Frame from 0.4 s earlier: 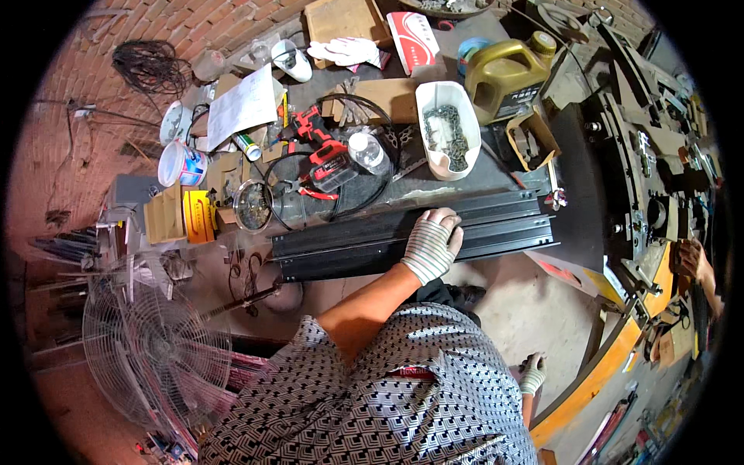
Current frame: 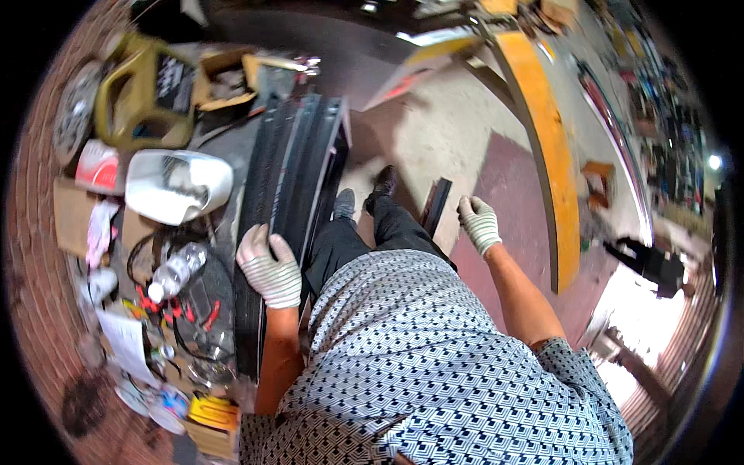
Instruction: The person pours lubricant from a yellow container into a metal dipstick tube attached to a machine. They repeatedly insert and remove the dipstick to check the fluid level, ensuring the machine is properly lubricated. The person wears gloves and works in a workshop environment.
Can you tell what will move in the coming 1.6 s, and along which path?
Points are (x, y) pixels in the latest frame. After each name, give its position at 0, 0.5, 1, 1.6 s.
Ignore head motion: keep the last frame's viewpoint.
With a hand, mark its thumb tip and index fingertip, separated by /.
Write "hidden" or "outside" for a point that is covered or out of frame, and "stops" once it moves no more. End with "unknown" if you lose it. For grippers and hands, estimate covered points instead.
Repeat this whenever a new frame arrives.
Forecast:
left hand: (273, 235)/(264, 227) (277, 218)/(268, 210) (246, 262)/(240, 258) (255, 278)/(249, 276)
right hand: (462, 197)/(459, 209) (476, 255)/(472, 264) (480, 186)/(478, 196) (467, 181)/(466, 191)

